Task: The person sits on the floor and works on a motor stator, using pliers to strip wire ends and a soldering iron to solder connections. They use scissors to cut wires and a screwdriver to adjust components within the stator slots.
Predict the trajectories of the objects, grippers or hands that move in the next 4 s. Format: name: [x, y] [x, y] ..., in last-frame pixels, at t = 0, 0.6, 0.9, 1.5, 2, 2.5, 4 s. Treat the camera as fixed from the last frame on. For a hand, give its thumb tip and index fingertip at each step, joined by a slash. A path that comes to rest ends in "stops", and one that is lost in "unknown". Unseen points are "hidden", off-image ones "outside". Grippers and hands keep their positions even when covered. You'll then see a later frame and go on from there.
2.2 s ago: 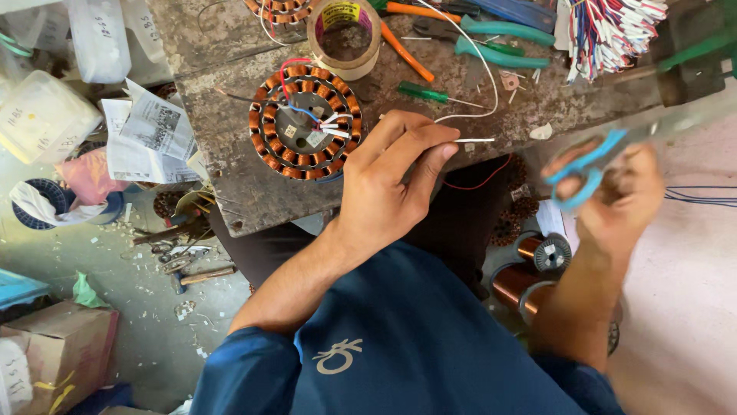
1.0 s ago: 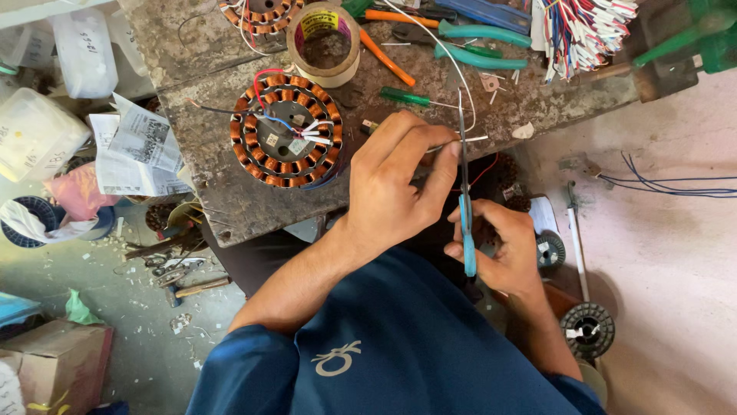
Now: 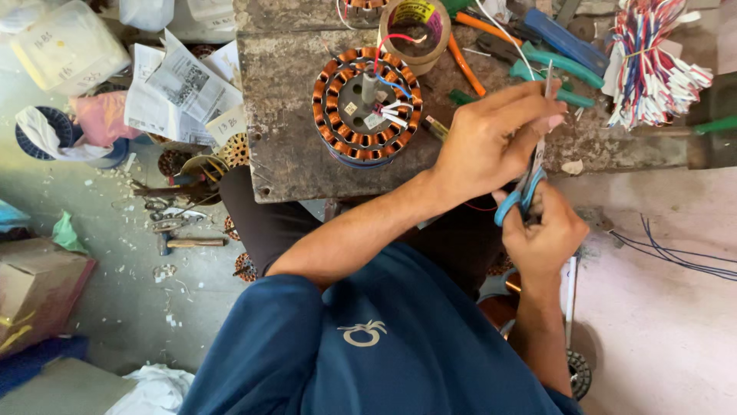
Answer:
blue-handled scissors: [536, 164] [533, 101] stops
long white wire: [530, 74] [519, 128] [512, 117] [512, 117] [512, 117] [512, 117] [503, 102]
short white insulating sleeve: hidden [487, 165] [420, 202] [382, 212] [373, 203] [366, 203] [363, 141]
left hand: [556, 118]/[557, 108] [465, 197]/[482, 177] [411, 213]/[414, 194] [383, 227]/[376, 212] [370, 206]/[363, 196] [359, 201]/[349, 194] [367, 151]/[358, 142]
right hand: [500, 190]/[525, 190] [511, 172]/[517, 151] [425, 198]/[430, 188] [388, 206]/[388, 202] [377, 201]/[384, 193] [372, 198]/[377, 192] [373, 138]/[370, 128]

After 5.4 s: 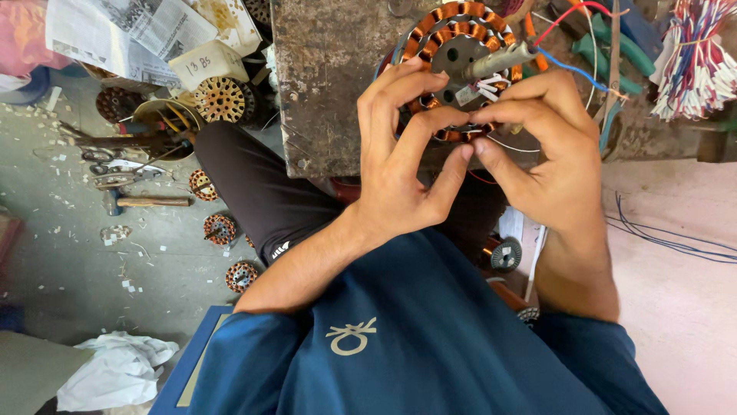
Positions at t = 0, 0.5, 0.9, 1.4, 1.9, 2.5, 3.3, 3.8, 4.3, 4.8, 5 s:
copper-wound stator with shaft and leads: [458, 71] [468, 78] [466, 88] [467, 87] [469, 90] [468, 88] [477, 78] [469, 86] [480, 91] stops
green-handled screwdriver: hidden hidden hidden hidden hidden hidden [557, 85] [654, 151] [595, 180] [551, 205] [561, 200]
long white wire: [592, 92] [604, 104] [608, 114] [617, 117] [610, 113] [601, 99] [626, 110] stops
left hand: [465, 145]/[462, 115] [469, 134]/[467, 112] [467, 135]/[463, 124] [455, 134]/[468, 110] [447, 139]/[462, 119] [452, 139]/[461, 122] [475, 150]/[481, 134] [464, 151]/[466, 127] [475, 155]/[482, 131] [476, 153]/[482, 122] [477, 153]/[483, 118]
right hand: [473, 139]/[480, 115] [480, 136]/[483, 125] [477, 141]/[487, 131] [481, 144]/[487, 131] [478, 138]/[490, 131] [485, 130]/[497, 127] [551, 114]/[567, 92] [589, 142]/[643, 127] [525, 158]/[585, 168] [490, 174]/[543, 197] [497, 169]/[551, 191]

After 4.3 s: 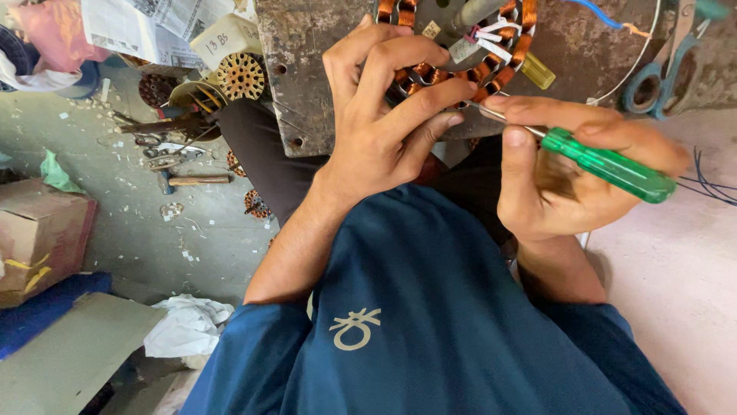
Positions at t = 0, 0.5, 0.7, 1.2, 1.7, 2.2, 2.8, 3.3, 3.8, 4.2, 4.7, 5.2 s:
copper-wound stator with shaft and leads: [456, 39] [452, 39] [453, 37] [457, 31] outside [436, 3] [458, 8] [466, 34] [451, 16] [440, 17] [443, 6] [463, 11]
green-handled screwdriver: [570, 146] [510, 183] [527, 177] [529, 186] [667, 172] [681, 129] [611, 64] [628, 6] stops
yellow lighter: [536, 70] [536, 70] [536, 70] [536, 70] [536, 70] [536, 70] [536, 70] [536, 70] [527, 63] [522, 58] [516, 54] [555, 71]
long white wire: [636, 65] [636, 65] [636, 65] [636, 65] [636, 65] [636, 65] [636, 65] [636, 65] [636, 65] [662, 31] [691, 41] [691, 41]
left hand: [462, 120]/[464, 89] [463, 117]/[461, 79] [465, 117]/[463, 73] [463, 116]/[457, 81] [481, 82]/[478, 68] [544, 153]/[583, 128] [494, 50]/outside [477, 23]/outside [455, 9]/outside [471, 103]/[470, 67] [486, 69]/[500, 53] [419, 105]/[413, 76]
right hand: [516, 119]/[590, 127] [477, 142]/[534, 167] [484, 135]/[545, 159] [476, 137]/[524, 161] [534, 133]/[582, 128] [595, 93]/[606, 78] [593, 65]/[592, 28] [579, 49]/[601, 23] [467, 106]/[484, 60] [496, 68]/[513, 56] [515, 50]/[538, 25] [554, 86]/[584, 72]

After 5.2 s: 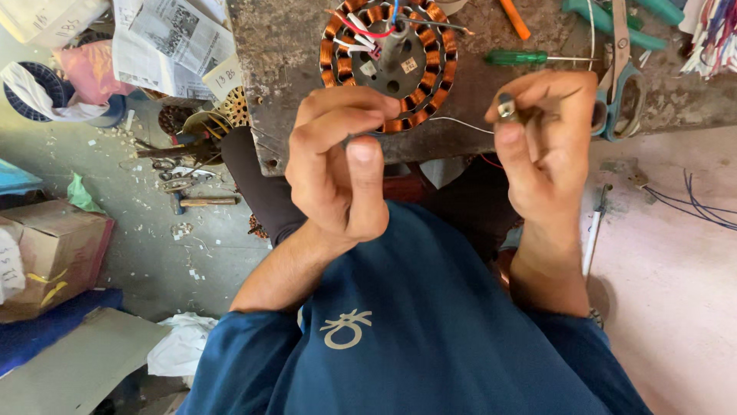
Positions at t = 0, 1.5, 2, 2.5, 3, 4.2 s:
copper-wound stator with shaft and leads: [388, 63] [388, 63] [388, 63] [388, 63] [388, 63] [404, 68]
yellow lighter: [510, 111] [460, 129] [458, 127] [461, 122] [547, 95] hidden
long white wire: [592, 60] [592, 60] [592, 60] [592, 60] [592, 60] [571, 97]
left hand: [367, 141]/[364, 119] [383, 168]/[472, 73] [379, 171]/[462, 70] [376, 174]/[435, 88] [353, 173]/[355, 86] [420, 130]/[415, 121]
right hand: [505, 123]/[531, 112] [450, 128]/[470, 119] [440, 125]/[463, 114] [445, 122]/[468, 114] [543, 108]/[567, 95] [442, 125]/[457, 116]

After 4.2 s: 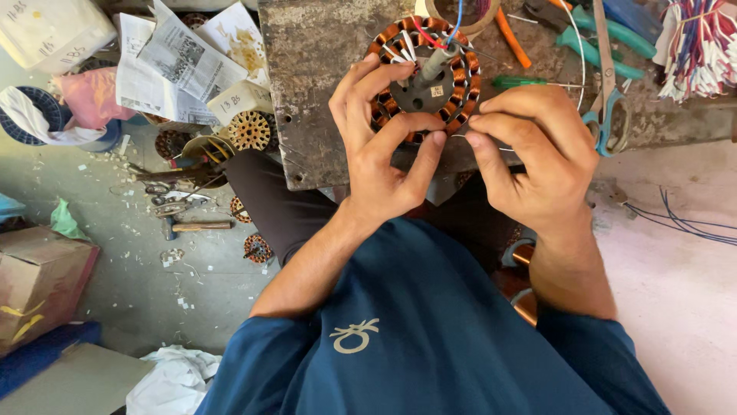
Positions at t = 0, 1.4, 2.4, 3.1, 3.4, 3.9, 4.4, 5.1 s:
long white wire: [580, 98] [553, 94] [573, 97] [575, 98] [576, 99] [576, 103] [575, 98] [568, 107]
left hand: [438, 134]/[435, 126] [441, 139]/[440, 128] [445, 134]/[442, 123] [443, 133]/[438, 124] [444, 132]/[440, 120] [445, 132]/[441, 122] [441, 131]/[438, 110] [439, 132]/[437, 121]
right hand: [463, 127]/[479, 118] [447, 148]/[465, 129] [452, 135]/[461, 120] [453, 143]/[464, 136] [451, 141]/[462, 108] [451, 141]/[457, 132] [476, 133]/[487, 122] [458, 153]/[449, 145]

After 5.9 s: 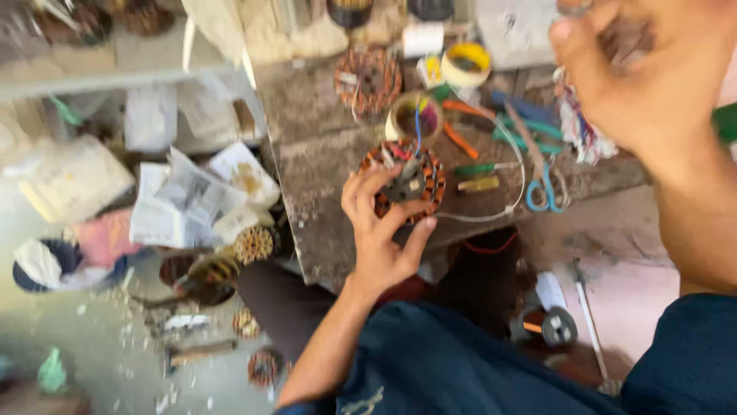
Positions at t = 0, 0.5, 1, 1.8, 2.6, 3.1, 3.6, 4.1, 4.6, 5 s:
copper-wound stator with shaft and leads: [402, 182] [390, 186] [398, 179] [401, 163] stops
long white wire: [522, 190] [522, 190] [522, 190] [513, 149] [494, 149] [498, 155] [501, 158] [492, 140] [491, 143] [493, 150]
left hand: [432, 222]/[424, 207] [420, 217]/[404, 197] [428, 220]/[414, 199] [425, 202]/[422, 193] [426, 202]/[424, 193] [432, 197]/[426, 189] [422, 193]/[418, 181] [428, 200]/[422, 192] stops

